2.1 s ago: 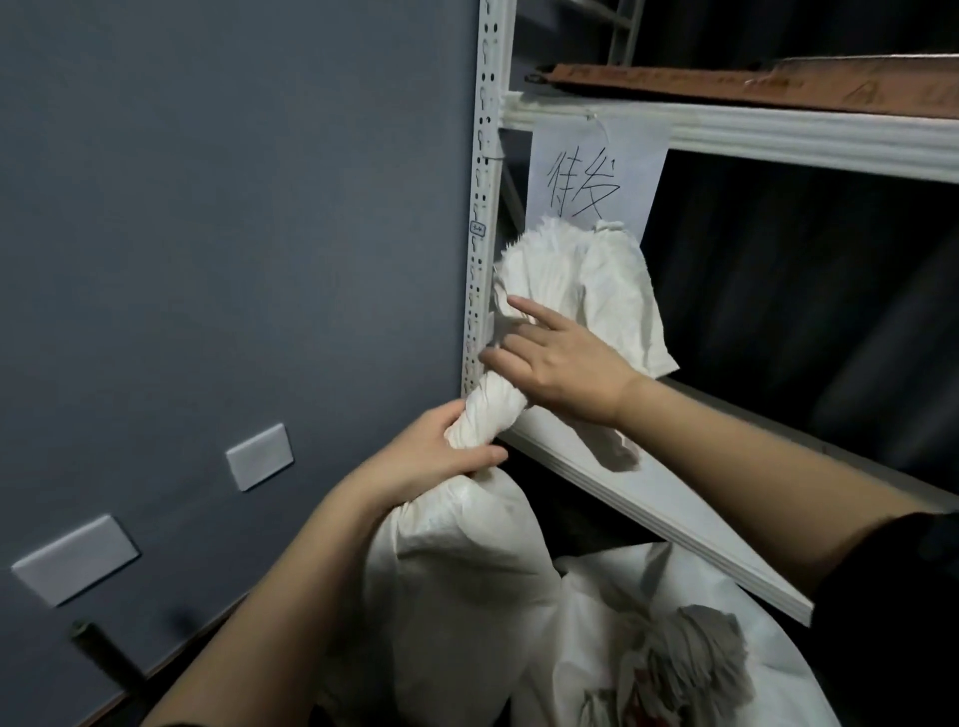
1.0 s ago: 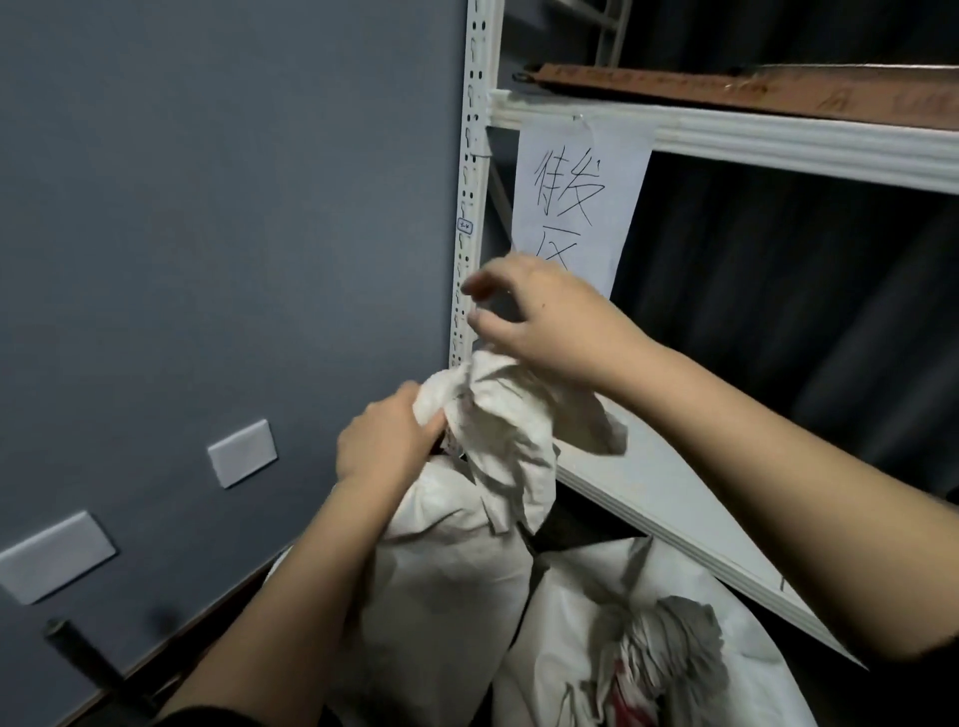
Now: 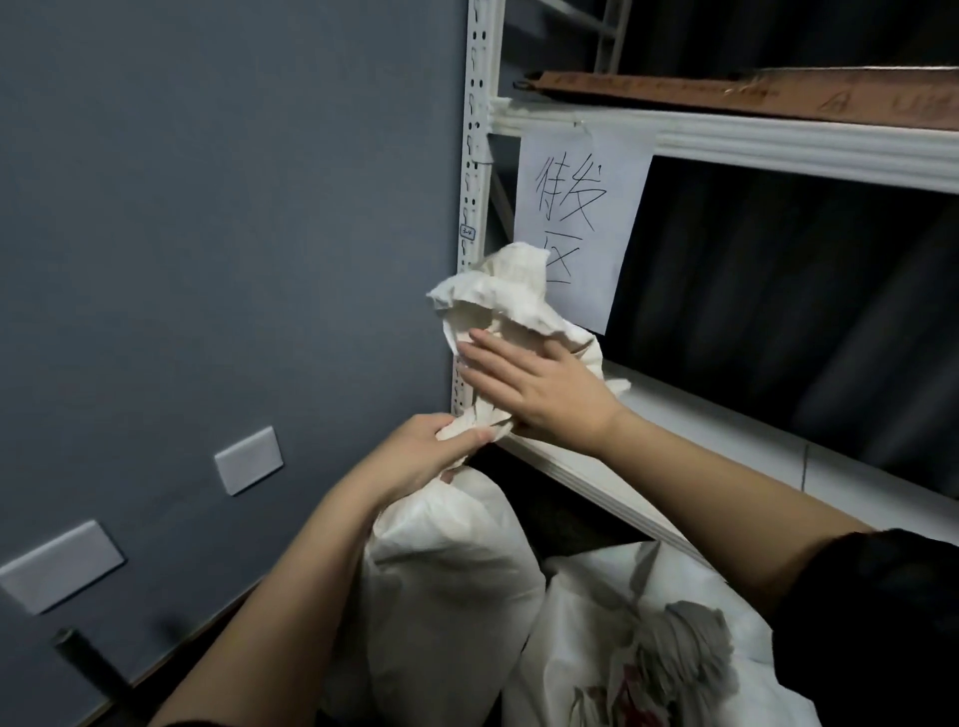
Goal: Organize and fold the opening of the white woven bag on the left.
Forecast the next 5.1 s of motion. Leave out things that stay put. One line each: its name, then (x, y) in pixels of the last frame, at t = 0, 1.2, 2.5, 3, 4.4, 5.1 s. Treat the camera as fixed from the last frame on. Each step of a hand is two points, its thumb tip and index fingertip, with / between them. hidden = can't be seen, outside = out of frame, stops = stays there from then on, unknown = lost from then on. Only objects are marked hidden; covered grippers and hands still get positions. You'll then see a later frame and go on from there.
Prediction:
plain white woven bag: (450, 555) (452, 561) (432, 573) (424, 571) (441, 580) (428, 593)
left hand: (492, 428)/(470, 453) (443, 426)/(426, 416) (423, 394)/(416, 401) (428, 394)/(429, 410) (477, 447)/(438, 430) (452, 446)/(437, 434)
right hand: (515, 388)/(472, 364) (455, 434)/(468, 403) (442, 532)/(460, 466) (442, 528)/(453, 512) (421, 469)/(434, 438) (406, 511)/(448, 464)

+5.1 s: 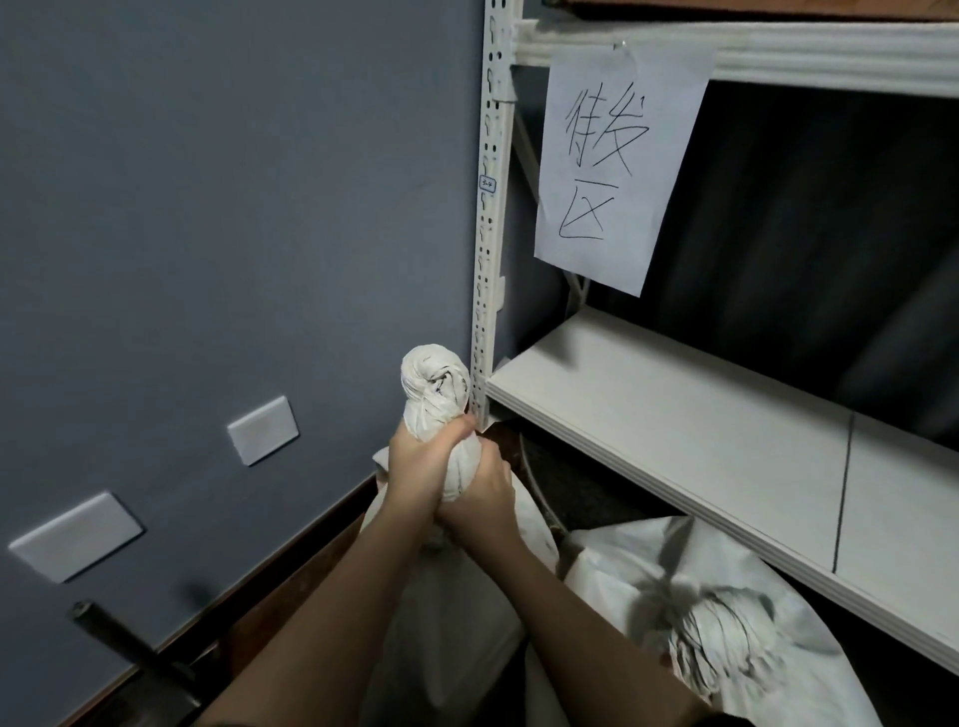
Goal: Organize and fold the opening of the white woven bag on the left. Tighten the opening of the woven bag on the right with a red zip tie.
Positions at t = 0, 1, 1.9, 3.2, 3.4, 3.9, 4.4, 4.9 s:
plain white woven bag: (450, 570) (439, 581) (436, 580) (412, 495) stops
left hand: (474, 420)/(458, 406) (441, 476)/(397, 456) (447, 489)/(397, 474) (667, 493)/(677, 488) (764, 545)/(756, 529) outside outside outside
right hand: (425, 488)/(469, 438) (412, 541)/(457, 500) (431, 525)/(457, 503) (725, 495)/(716, 504) (860, 558)/(843, 561) outside outside outside

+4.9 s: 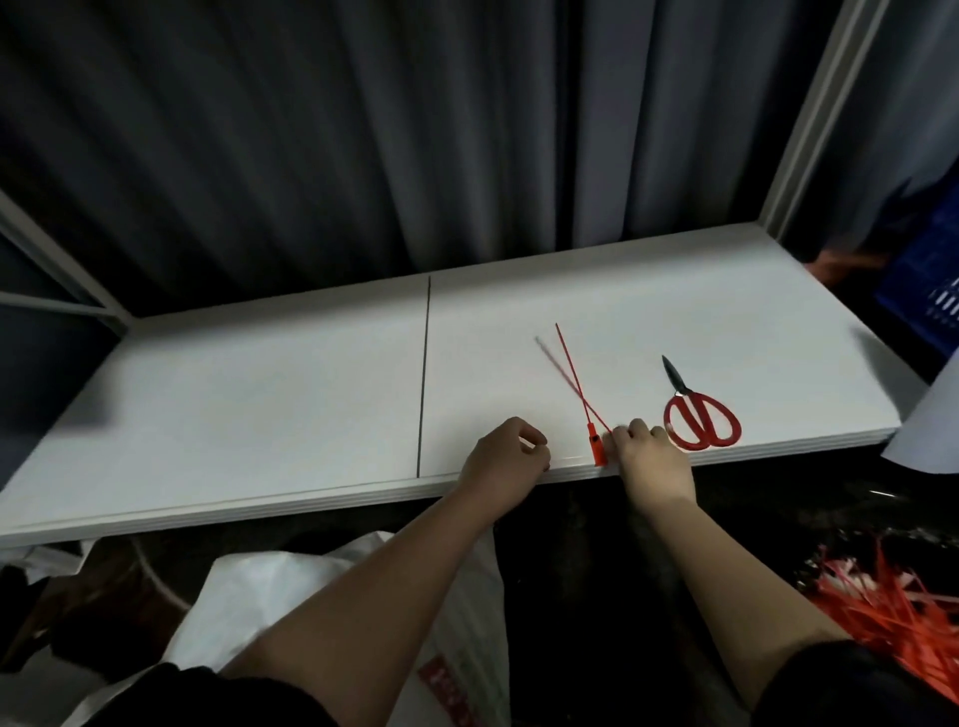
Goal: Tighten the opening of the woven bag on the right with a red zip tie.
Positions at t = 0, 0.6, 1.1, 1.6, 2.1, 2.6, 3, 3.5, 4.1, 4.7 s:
white woven bag with red and green print: (427, 645) (427, 645) (427, 645) outside outside outside outside outside outside outside
red zip tie: (592, 408) (593, 368) (153, 589) (14, 720) outside outside outside outside outside outside
left hand: (544, 447)/(548, 446) (503, 454)/(508, 464) outside outside outside outside outside outside outside outside
right hand: (640, 459)/(625, 435) (639, 398)/(627, 374) (233, 683)/(218, 670) outside outside outside outside outside outside outside

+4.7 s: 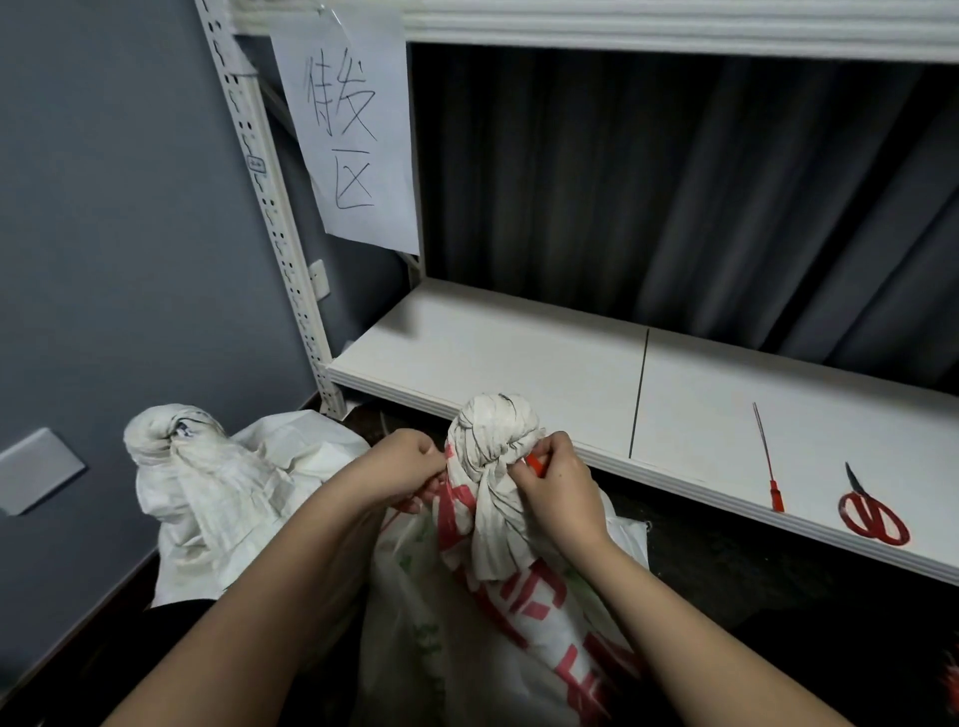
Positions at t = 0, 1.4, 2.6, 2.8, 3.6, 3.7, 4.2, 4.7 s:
white woven bag with red and green print: (494, 592) (514, 591) stops
red zip tie: (532, 463) (509, 468) (518, 448) (517, 448) (520, 449) (523, 452) (520, 451) (506, 463)
left hand: (446, 460)/(437, 475) (487, 451)/(490, 475) (465, 434)/(466, 440) (464, 437)/(464, 438) (465, 441)/(469, 450) (465, 442)/(471, 451) (463, 446)/(465, 451) (478, 454)/(479, 466)
right hand: (509, 456)/(535, 455) (521, 456)/(508, 456) (528, 453)/(526, 435) (529, 452)/(527, 434) (552, 437)/(525, 432) (541, 441)/(528, 436) (538, 442)/(532, 447) (519, 455)/(519, 463)

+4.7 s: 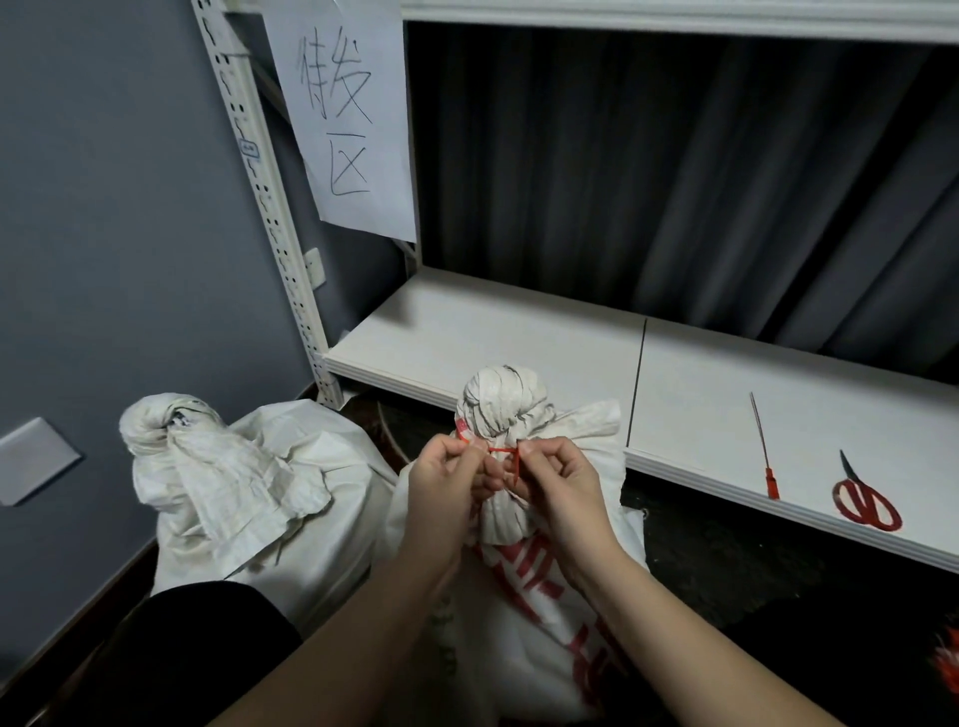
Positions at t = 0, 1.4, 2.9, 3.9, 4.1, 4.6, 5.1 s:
red zip tie: (506, 451) (487, 458) (487, 451) (493, 449) (490, 447) (490, 444) (497, 447)
left hand: (478, 442)/(479, 455) (459, 434)/(465, 459) (492, 448)/(473, 468) stops
right hand: (520, 443)/(520, 451) (505, 444)/(505, 483) (498, 449)/(513, 490) (510, 453)/(516, 477) (514, 449)/(520, 474) (505, 443)/(509, 479) (511, 454)/(524, 498)

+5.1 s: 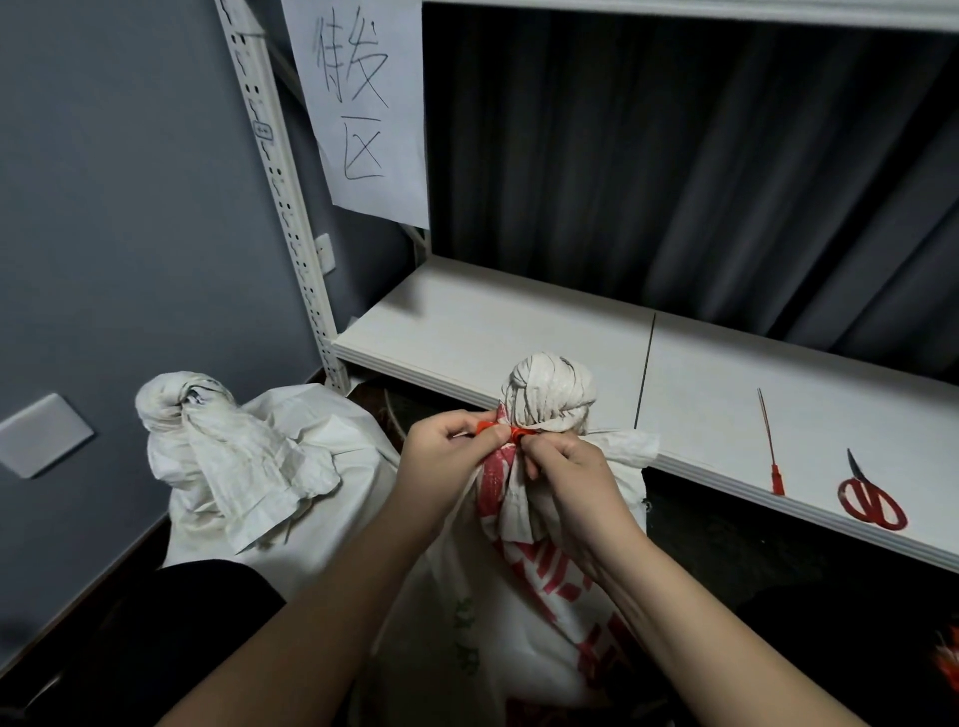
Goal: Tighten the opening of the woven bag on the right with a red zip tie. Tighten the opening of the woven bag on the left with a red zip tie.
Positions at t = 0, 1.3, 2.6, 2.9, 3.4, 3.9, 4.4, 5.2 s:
plain white woven bag: (270, 483) (270, 483) (270, 483) (270, 483) (270, 483) (168, 570) (175, 519) (132, 536)
white woven bag with red and green print: (517, 570) (533, 533) stops
red zip tie: (508, 432) (494, 501) stops
red zip tie: (772, 450) (772, 450) (770, 443) (775, 408) (541, 289) (264, 357) (263, 374) (266, 401)
left hand: (502, 431)/(496, 445) (517, 407)/(515, 404) (735, 442)/(739, 449) (733, 410)/(736, 416) (510, 313)/(513, 304) (195, 443)/(108, 421) (240, 416)/(197, 432) (240, 417)/(179, 422)
right hand: (520, 440)/(533, 482) (587, 492)/(601, 517) (793, 494)/(780, 475) (807, 452)/(800, 427) (596, 332)/(585, 329) (274, 417)/(267, 405) (229, 447)/(226, 422) (262, 399)/(257, 407)

